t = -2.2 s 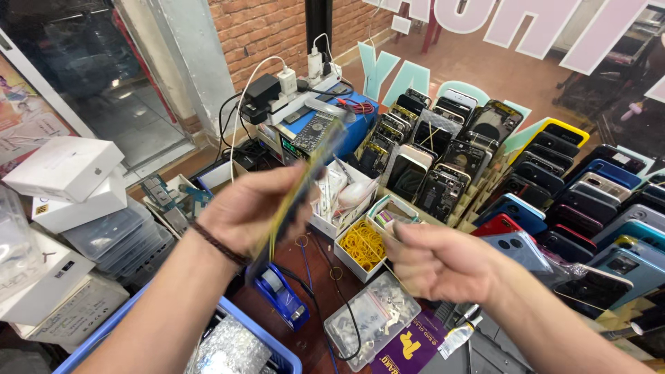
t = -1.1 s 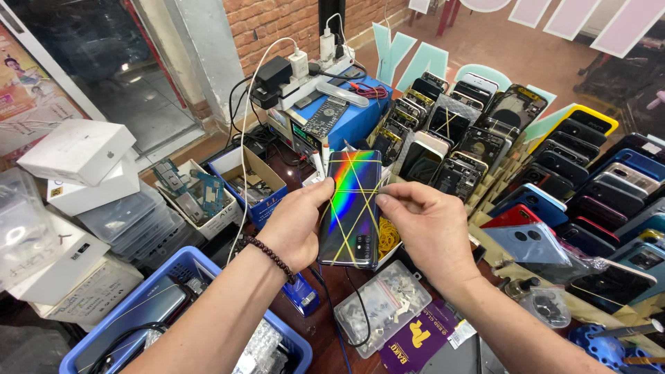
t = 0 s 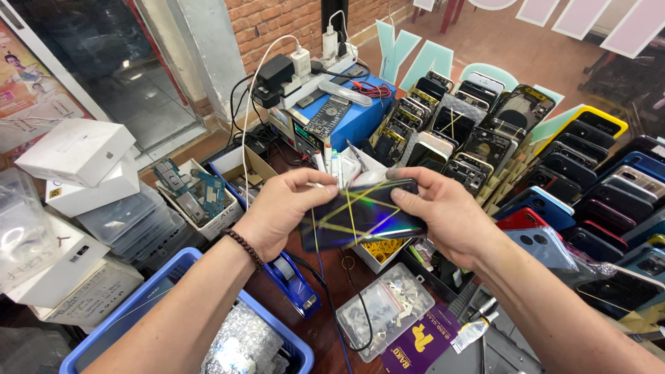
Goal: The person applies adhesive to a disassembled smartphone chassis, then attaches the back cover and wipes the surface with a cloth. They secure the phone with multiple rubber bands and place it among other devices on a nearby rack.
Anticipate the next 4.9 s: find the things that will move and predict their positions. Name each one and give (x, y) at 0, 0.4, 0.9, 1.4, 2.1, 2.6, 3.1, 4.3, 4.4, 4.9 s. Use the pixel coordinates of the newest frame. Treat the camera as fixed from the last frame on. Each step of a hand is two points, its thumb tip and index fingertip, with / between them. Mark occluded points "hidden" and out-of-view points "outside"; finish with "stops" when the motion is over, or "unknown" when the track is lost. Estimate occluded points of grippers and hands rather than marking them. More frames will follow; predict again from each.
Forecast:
dark iridescent smartphone: (362, 215) (344, 241) (314, 241) (327, 259) (323, 252) (299, 200) (338, 252) (397, 218) (396, 219) (389, 266)
yellow rubber band: hidden hidden hidden (379, 213) (380, 185) (408, 191) (381, 215) hidden hidden hidden
left hand: (333, 188)/(339, 183) (341, 214)/(340, 223) (313, 214)/(318, 221) (332, 224)/(337, 230) (338, 208)/(345, 209) (305, 150)/(320, 155) (362, 206)/(370, 209) (381, 175)/(395, 152) (380, 176)/(391, 150) (384, 221)/(392, 209)
right hand: (395, 193)/(385, 179) (369, 201)/(358, 185) (379, 246)/(378, 237) (383, 220)/(385, 225) (407, 183)/(403, 187) (493, 204)/(469, 244) (404, 174)/(373, 194) (431, 180)/(428, 157) (433, 183)/(431, 159) (423, 238)/(421, 214)

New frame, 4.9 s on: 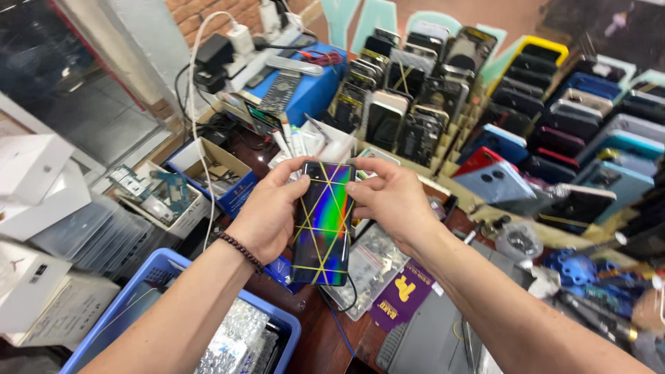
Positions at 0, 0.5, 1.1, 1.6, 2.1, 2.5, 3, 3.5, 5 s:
dark iridescent smartphone: (323, 223) (381, 241) (453, 221) (471, 216) (478, 207) (479, 214) (506, 213) (510, 194) (484, 191)
left hand: (306, 180)/(316, 166) (379, 186)/(391, 178) (455, 164)/(465, 169) (477, 160)/(485, 166) (471, 149)/(489, 159) (475, 155)/(488, 160) (484, 164)/(500, 163) (486, 145)/(502, 138) (435, 128)/(447, 118)
right hand: (350, 189)/(350, 167) (420, 208)/(417, 188) (499, 180)/(493, 164) (525, 166)/(507, 171) (527, 168)/(511, 155) (515, 191)/(504, 171) (524, 184)/(522, 170) (541, 166)/(537, 144) (508, 151)/(513, 121)

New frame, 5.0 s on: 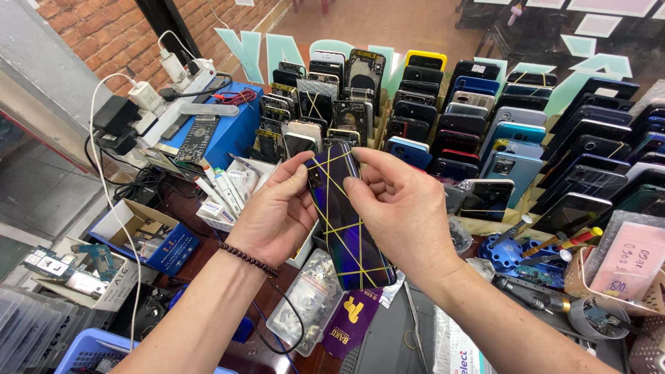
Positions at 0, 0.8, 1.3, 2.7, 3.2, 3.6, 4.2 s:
dark iridescent smartphone: (349, 218) (340, 215) (336, 219) (192, 263) (222, 262) (200, 230) (197, 208)
yellow rubber band: hidden hidden hidden hidden (197, 204) (173, 183) (196, 216)
left hand: (300, 166)/(311, 154) (293, 163)/(309, 155) (286, 159)/(304, 153) (168, 230)/(173, 220) (197, 225)/(202, 202) (145, 185)/(159, 173) (128, 178)/(143, 176)
right hand: (348, 183)/(351, 153) (349, 183)/(355, 151) (348, 181)/(348, 156) (261, 226)/(266, 223) (206, 199)/(209, 200) (187, 186)/(187, 186) (221, 208)/(223, 191)

